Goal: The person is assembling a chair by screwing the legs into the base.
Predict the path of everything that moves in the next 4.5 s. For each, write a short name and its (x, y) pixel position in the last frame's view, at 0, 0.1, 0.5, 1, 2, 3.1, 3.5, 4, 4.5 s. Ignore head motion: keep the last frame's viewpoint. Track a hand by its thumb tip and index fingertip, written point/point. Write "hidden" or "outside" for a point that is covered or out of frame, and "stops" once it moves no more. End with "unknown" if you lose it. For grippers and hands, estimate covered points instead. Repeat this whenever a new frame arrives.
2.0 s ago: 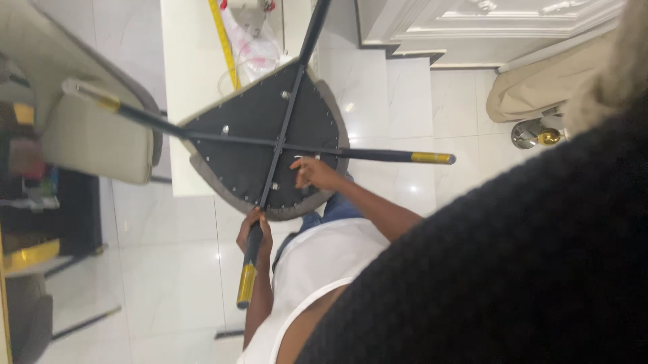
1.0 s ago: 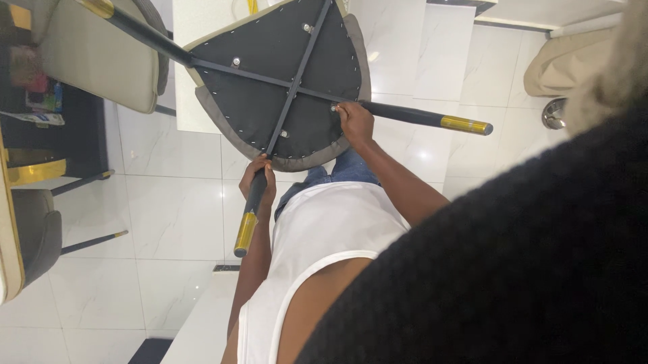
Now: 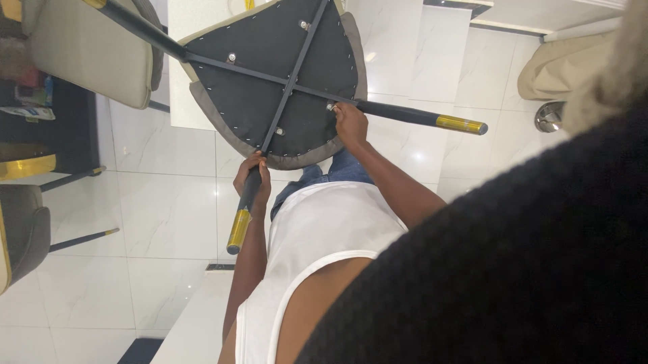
silver L-shaped hex key: (334, 107) (334, 106) (332, 106) (331, 105) (329, 102) (331, 115) (303, 100) (306, 111) (307, 108)
right hand: (334, 107)/(335, 105) (334, 106)/(336, 105) (332, 104)/(333, 104) (331, 104)/(331, 103) (327, 108)/(329, 108) (327, 123)/(331, 133) (314, 100)/(306, 99) (304, 113)/(301, 112) (308, 113)/(307, 108)

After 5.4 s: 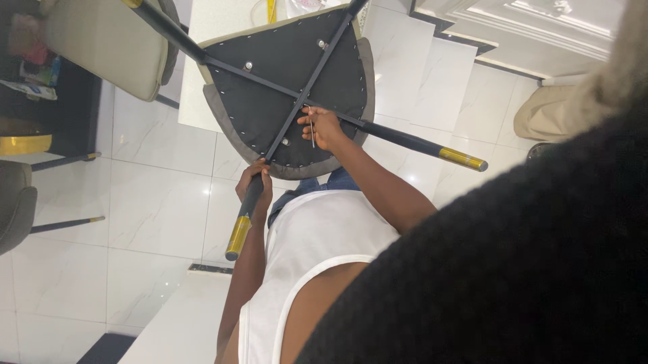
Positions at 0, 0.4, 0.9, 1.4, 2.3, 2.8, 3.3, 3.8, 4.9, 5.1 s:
silver L-shaped hex key: (312, 128) (308, 130) (308, 128) (307, 134) (306, 134) (303, 134) (299, 132) (302, 128) (303, 114) (307, 104)
right hand: (310, 110)/(303, 110) (308, 113)/(304, 113) (308, 112)/(304, 114) (310, 114)/(306, 113) (311, 114)/(305, 113) (308, 111)/(305, 113) (307, 112)/(304, 113) (308, 110)/(303, 111) (301, 125)/(303, 116) (310, 106)/(309, 106)

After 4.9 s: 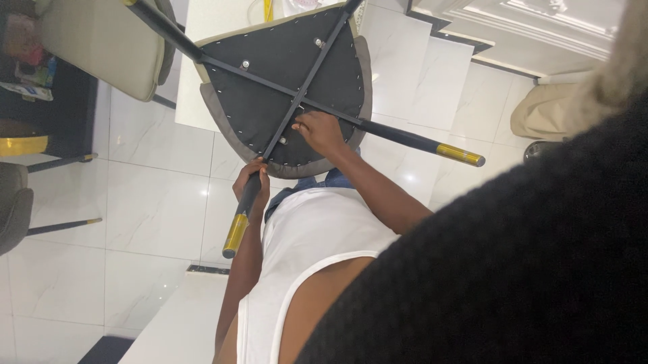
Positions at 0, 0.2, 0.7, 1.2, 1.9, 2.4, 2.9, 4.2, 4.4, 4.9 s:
silver L-shaped hex key: (299, 115) (302, 105) (309, 104) (320, 105) (313, 136) (313, 138) (315, 136) (300, 132) stops
right hand: (296, 126)/(299, 118) (306, 107)/(304, 107) (314, 84)/(314, 89) (321, 87)/(321, 92) (315, 147)/(319, 144) (309, 134)/(306, 125) (311, 121)/(308, 117) (308, 115)/(307, 115) stops

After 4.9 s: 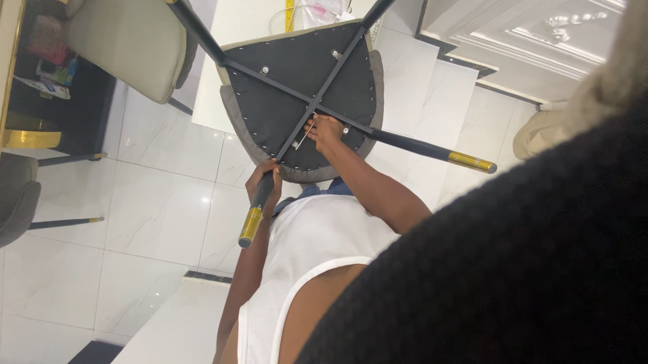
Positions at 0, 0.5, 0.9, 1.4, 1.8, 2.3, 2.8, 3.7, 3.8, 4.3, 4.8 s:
silver L-shaped hex key: (306, 133) (306, 135) (312, 121) (316, 117) (308, 118) (317, 112) (315, 111) (348, 96) (350, 89) (356, 99) (338, 99)
right hand: (315, 118)/(314, 117) (314, 115)/(311, 114) (312, 125)/(306, 126) (318, 121)/(311, 124) (299, 129)/(303, 123) (317, 119)/(321, 120) (315, 118)/(316, 115) (347, 90)/(344, 86) (348, 96)/(344, 90) (353, 93)/(353, 89) (339, 98)/(337, 95)

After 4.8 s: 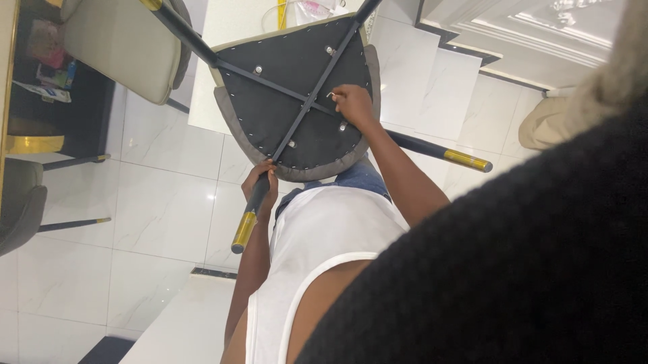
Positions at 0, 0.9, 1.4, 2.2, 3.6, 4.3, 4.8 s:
right hand: (333, 95)/(331, 92) (325, 100)/(325, 103) (326, 100)/(326, 102) (322, 98)/(324, 100) (331, 96)/(330, 94) (322, 92)/(322, 95) (321, 102)/(325, 104)

